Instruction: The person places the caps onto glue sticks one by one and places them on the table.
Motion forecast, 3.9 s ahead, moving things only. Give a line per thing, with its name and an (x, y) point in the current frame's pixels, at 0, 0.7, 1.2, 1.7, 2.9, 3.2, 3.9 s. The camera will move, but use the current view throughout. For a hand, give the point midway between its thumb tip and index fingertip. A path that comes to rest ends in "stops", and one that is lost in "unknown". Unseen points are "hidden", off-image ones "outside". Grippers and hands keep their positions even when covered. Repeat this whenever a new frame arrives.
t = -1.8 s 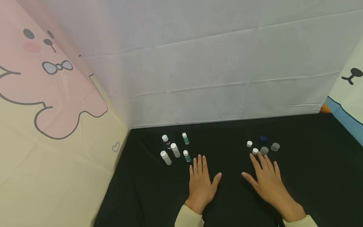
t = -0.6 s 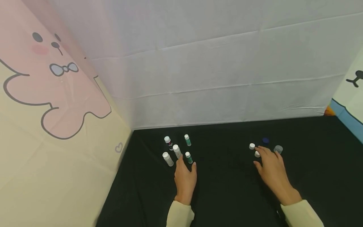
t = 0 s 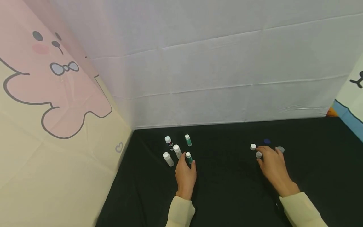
small green glue stick: (189, 158) (190, 158) (191, 159) (197, 161) (210, 162) (212, 163) (215, 165)
small white cap: (259, 154) (258, 155) (256, 155) (248, 155) (224, 161) (222, 163) (221, 164)
left hand: (189, 157) (190, 157) (192, 158) (198, 160) (210, 162) (212, 163) (217, 164)
right hand: (257, 155) (257, 155) (255, 155) (246, 154) (224, 161) (222, 163) (222, 165)

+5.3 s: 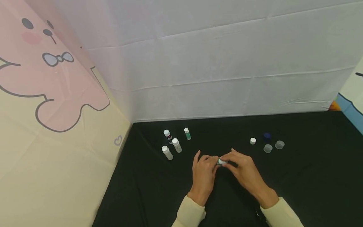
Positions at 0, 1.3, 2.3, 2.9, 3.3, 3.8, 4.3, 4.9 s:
small green glue stick: (218, 162) hidden (216, 164) (210, 162) (203, 161) (201, 162) (200, 164) (197, 163)
small white cap: (222, 163) (223, 164) (222, 162) (215, 161) (208, 160) (206, 161) stops
left hand: (220, 162) (219, 163) (218, 163) (211, 162) (205, 161) (202, 161) (201, 164) (201, 159)
right hand: (222, 163) (221, 163) (219, 162) (233, 156) (242, 154) (249, 155) (255, 153) (264, 149)

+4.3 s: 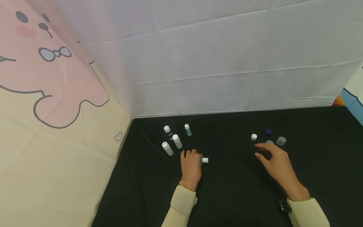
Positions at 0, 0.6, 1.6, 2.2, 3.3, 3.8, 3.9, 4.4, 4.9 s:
large white glue stick: (167, 149) (167, 149) (167, 149) (167, 149) (168, 149) (171, 149) (172, 149) (180, 149) (188, 148)
clear plastic cap: (269, 143) (269, 143) (269, 143) (269, 143) (269, 147) (264, 147) (262, 148) (256, 148) (248, 149)
left hand: (201, 160) (201, 155) (172, 142) (166, 144) (168, 148) (173, 148) (174, 148) (181, 148) (188, 148)
right hand: (256, 150) (266, 146) (268, 143) (268, 143) (268, 146) (263, 147) (261, 147) (255, 148) (248, 149)

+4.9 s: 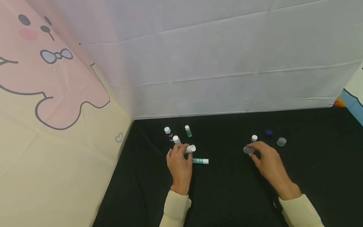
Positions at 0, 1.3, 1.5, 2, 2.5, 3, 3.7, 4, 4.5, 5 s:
large white glue stick: (188, 149) (208, 155) (211, 155) (215, 156) (218, 158) (220, 160) (222, 161) (223, 162) (228, 161) (231, 163)
clear plastic cap: (248, 150) (228, 154) (226, 154) (225, 156) (227, 158) (228, 159) (229, 161) (230, 162) (234, 160) (237, 162)
left hand: (189, 149) (207, 153) (210, 154) (214, 155) (218, 157) (222, 157) (221, 159) (222, 160) (226, 160) (230, 162)
right hand: (248, 150) (229, 155) (227, 156) (226, 158) (226, 159) (227, 160) (228, 162) (229, 163) (233, 159) (247, 152)

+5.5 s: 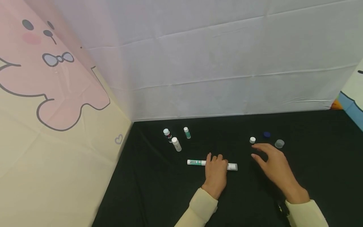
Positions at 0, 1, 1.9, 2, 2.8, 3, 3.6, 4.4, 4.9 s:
clear plastic cap: (280, 144) (280, 144) (280, 144) (280, 144) (279, 144) (279, 144) (280, 146) (277, 146) (273, 147)
left hand: (223, 168) (209, 151) (174, 149) (172, 148) (175, 145) (175, 144) (176, 145) stops
right hand: (252, 151) (268, 146) (277, 143) (277, 143) (277, 143) (277, 143) (278, 145) (276, 145) (272, 146)

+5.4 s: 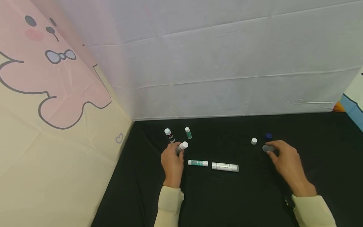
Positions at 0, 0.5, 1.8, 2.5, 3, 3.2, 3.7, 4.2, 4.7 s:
large white glue stick: (181, 148) (188, 149) (208, 155) (216, 158) (218, 159) (219, 160) (221, 161) (223, 164) (224, 164)
clear plastic cap: (268, 148) (260, 150) (236, 155) (228, 159) (228, 160) (227, 160) (228, 161) stops
left hand: (181, 148) (186, 149) (205, 155) (213, 157) (216, 159) (217, 159) (221, 161) stops
right hand: (267, 148) (260, 150) (235, 157) (229, 162) (228, 164) stops

